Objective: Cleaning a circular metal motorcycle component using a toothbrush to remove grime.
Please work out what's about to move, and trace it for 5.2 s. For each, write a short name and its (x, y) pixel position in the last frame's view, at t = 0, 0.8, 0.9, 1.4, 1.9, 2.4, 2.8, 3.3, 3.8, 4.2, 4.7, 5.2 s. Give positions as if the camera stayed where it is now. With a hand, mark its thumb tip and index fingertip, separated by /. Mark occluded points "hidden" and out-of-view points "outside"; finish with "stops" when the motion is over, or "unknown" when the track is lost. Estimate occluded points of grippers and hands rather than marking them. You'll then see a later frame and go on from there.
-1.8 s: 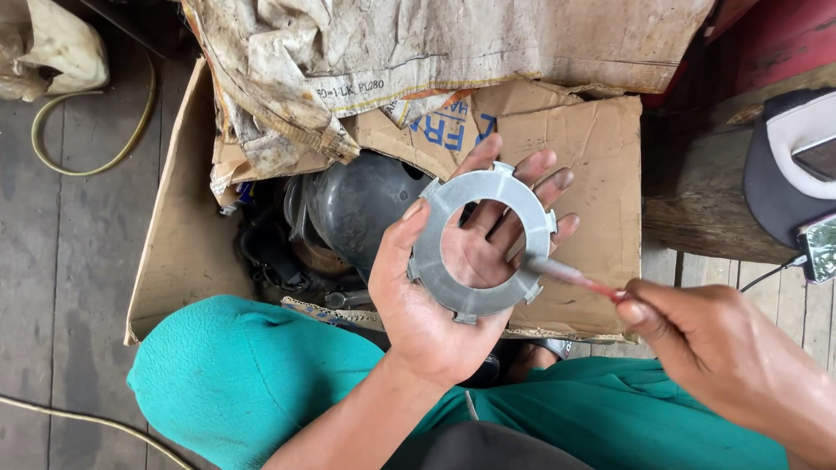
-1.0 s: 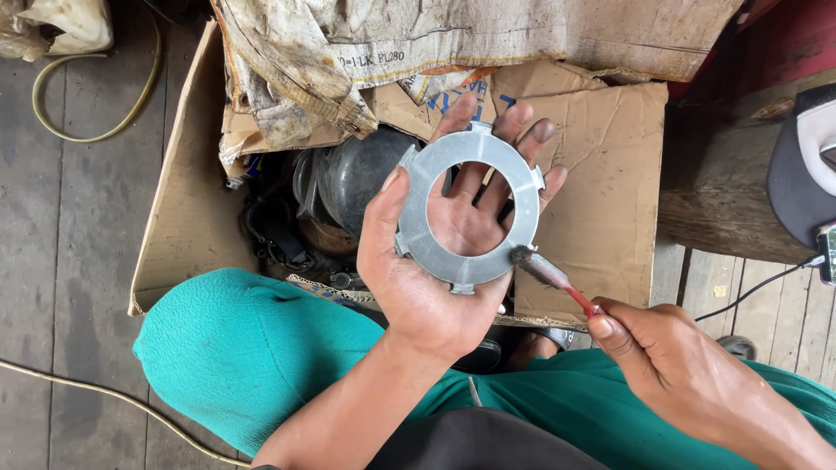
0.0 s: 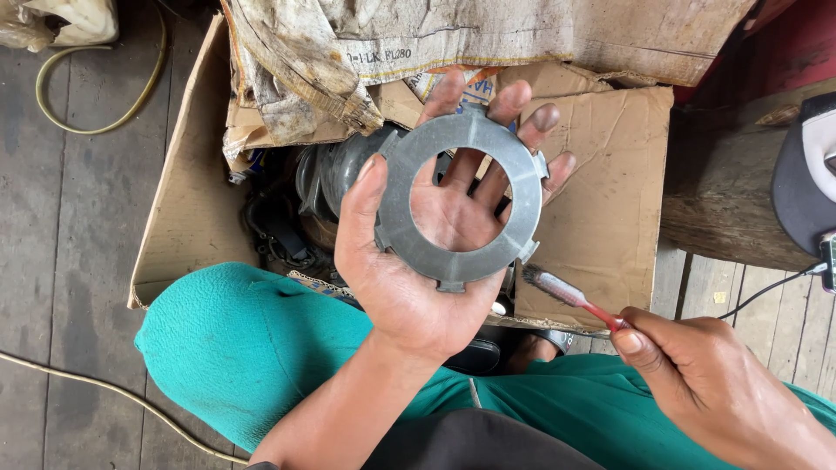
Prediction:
notched metal clutch plate ring: (460, 198) (485, 215) (489, 221) (509, 228) (467, 197) (464, 198) (464, 202) (505, 223) (467, 202) (472, 214) (482, 222) (477, 220)
red-handled toothbrush: (598, 312) (598, 303) (598, 303) (596, 297) (617, 297) (605, 303) (636, 297) (599, 300) (599, 301) (644, 296) (596, 304) (594, 309)
left hand: (377, 164)/(462, 82) (425, 201)/(515, 117) (438, 213)/(526, 127) (476, 226)/(555, 148) (382, 157)/(470, 106) (367, 160)/(464, 110) (375, 165)/(466, 103) (437, 182)/(511, 133) (400, 173)/(463, 119) (394, 194)/(469, 110) (416, 195)/(492, 128) (411, 191)/(478, 136)
right hand: (616, 336)/(637, 370) (615, 327)/(642, 371) (613, 326)/(643, 368) (611, 319)/(635, 360) (634, 322)/(646, 359) (624, 327)/(640, 362) (647, 321)/(643, 356) (609, 322)/(627, 361) (616, 333)/(646, 369) (651, 324)/(662, 362) (603, 326)/(634, 366) (605, 333)/(629, 369)

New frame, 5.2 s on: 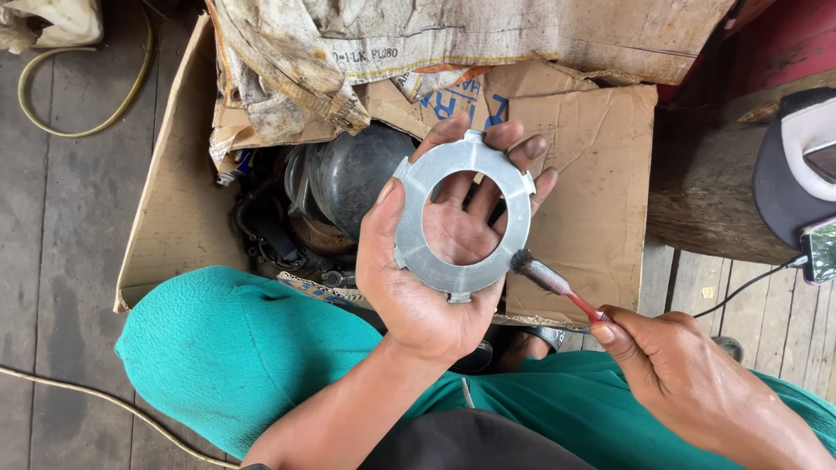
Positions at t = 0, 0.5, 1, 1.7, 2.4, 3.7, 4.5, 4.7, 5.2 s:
notched metal clutch plate ring: (462, 215) (444, 223) (510, 249) (499, 229) (491, 232) stops
red-handled toothbrush: (583, 304) (635, 269) (584, 280) (579, 263) (553, 287) (548, 294) (584, 245) (556, 277) (579, 249)
left hand: (395, 187)/(462, 132) (362, 212)/(443, 126) (431, 214)/(528, 150) (426, 189)/(504, 134) (429, 183)/(498, 140) (440, 184)/(505, 138) (440, 185)/(502, 138) (438, 185)/(507, 133) (444, 183)/(503, 134)
right hand: (593, 328)/(617, 363) (650, 305)/(665, 345) (599, 311)/(601, 338) (592, 297)/(586, 326) (576, 309)/(586, 339) (574, 310)/(577, 325) (601, 286)/(595, 304) (587, 301)/(579, 313) (596, 292)/(601, 307)

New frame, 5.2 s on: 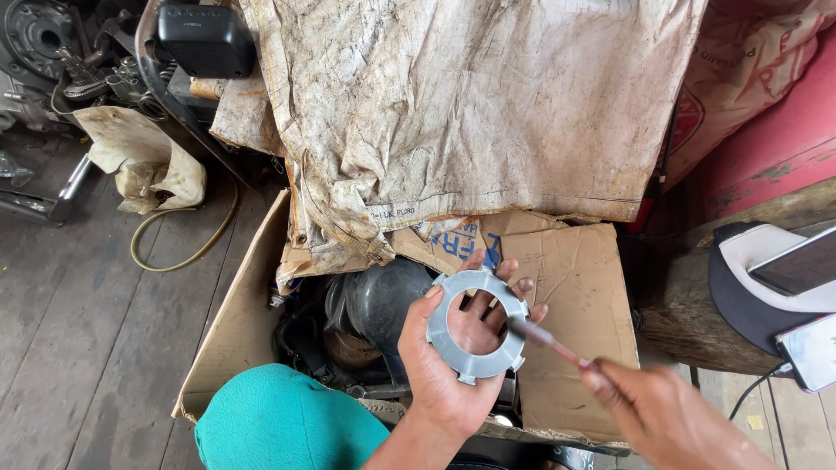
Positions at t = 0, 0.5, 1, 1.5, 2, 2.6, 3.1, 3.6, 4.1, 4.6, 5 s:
notched metal clutch plate ring: (477, 322) (479, 325) (488, 336) (511, 337) (524, 332) (507, 363) (497, 386) (492, 382) (485, 371) stops
red-handled toothbrush: (566, 351) (570, 366) (573, 384) (604, 361) (588, 390) (579, 404) (571, 411) (568, 381) (557, 398) (569, 367) (568, 375)
left hand: (439, 290)/(480, 259) (441, 295)/(479, 265) (449, 306)/(487, 273) (472, 309)/(507, 280) (485, 306)/(518, 277) (464, 338)/(500, 308) (453, 358)/(490, 326) (451, 348)/(491, 315) (447, 342)/(483, 310) stops
right hand: (586, 390)/(595, 406) (593, 388)/(598, 402) (596, 401)/(597, 413) (623, 388)/(625, 397) (611, 390)/(621, 401) (605, 406)/(620, 415) (597, 428)/(623, 439) (590, 405)/(615, 425) (578, 416)/(600, 434) (590, 395)/(620, 416) (587, 405)/(605, 424)

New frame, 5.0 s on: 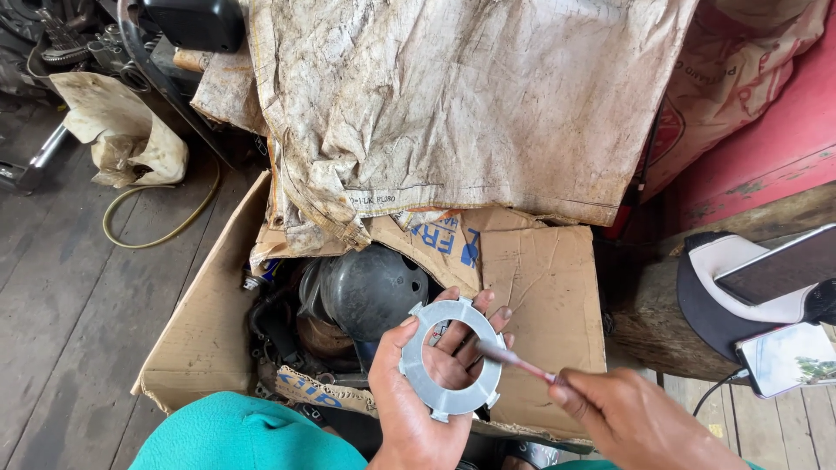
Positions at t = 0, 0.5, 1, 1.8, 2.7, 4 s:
notched metal clutch plate ring: (452, 356) (466, 369) (447, 324) (464, 359) (477, 368) (467, 356)
red-handled toothbrush: (534, 369) (530, 401) (542, 332) (545, 342) (505, 355) (546, 317)
left hand: (416, 326)/(454, 298) (438, 327)/(481, 300) (407, 289)/(463, 259) (431, 305)/(489, 297) (459, 313)/(504, 314) (427, 309)/(486, 291)
right hand: (550, 399)/(566, 419) (556, 412)/(587, 433) (558, 361)/(588, 382) (582, 345)/(598, 368) (532, 368)/(568, 384) (574, 336)/(599, 359)

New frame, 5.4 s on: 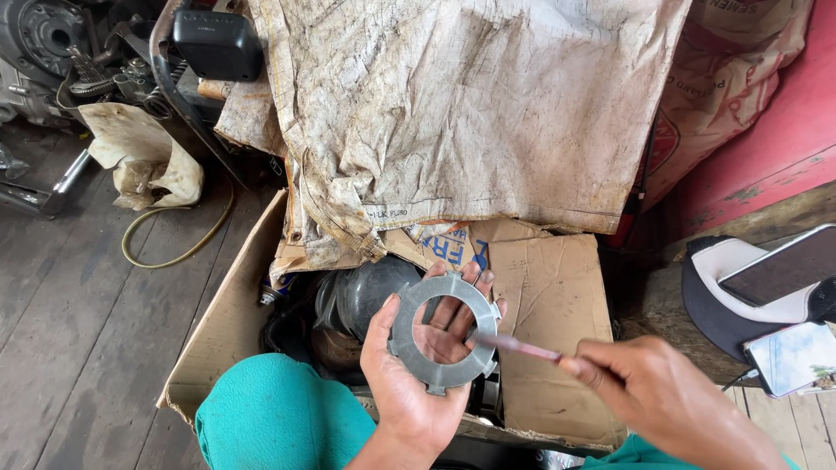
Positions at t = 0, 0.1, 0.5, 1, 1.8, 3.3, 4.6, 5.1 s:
red-handled toothbrush: (538, 351) (541, 341) (530, 374) (544, 347) (553, 329) (548, 360) (544, 344) (538, 351)
left hand: (397, 299)/(440, 269) (397, 299)/(441, 270) (402, 297)/(448, 272) (403, 297)/(448, 272) (407, 298)/(451, 272) (412, 299)/(457, 272) (414, 289)/(460, 267) (414, 292)/(461, 270)

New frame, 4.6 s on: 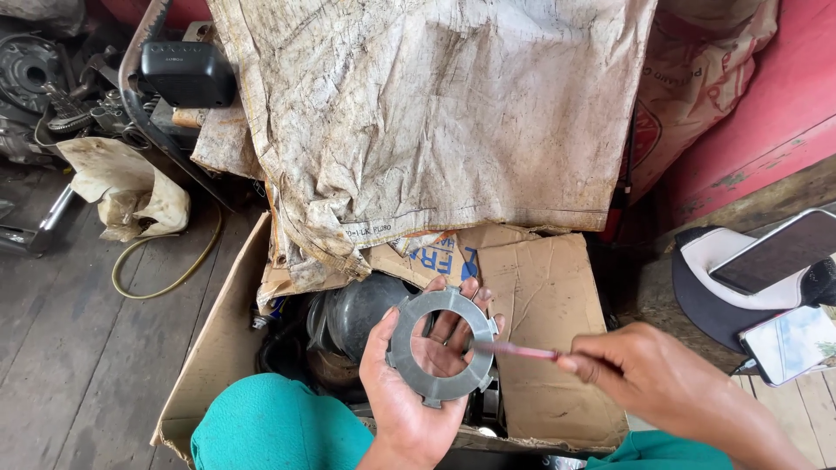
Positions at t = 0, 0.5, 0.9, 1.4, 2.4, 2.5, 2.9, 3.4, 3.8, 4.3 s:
red-handled toothbrush: (536, 352) (530, 361) (517, 382) (532, 345) (530, 361) (532, 345) (531, 352) (531, 351) (533, 348) (524, 372)
right hand: (561, 366)/(597, 383) (556, 376)/(596, 396) (546, 389)/(583, 404) (558, 366)/(599, 385) (556, 375)/(599, 391) (558, 367)/(598, 387) (556, 372)/(599, 392) (559, 369)/(599, 391) (558, 370)/(596, 392) (552, 383)/(596, 401)

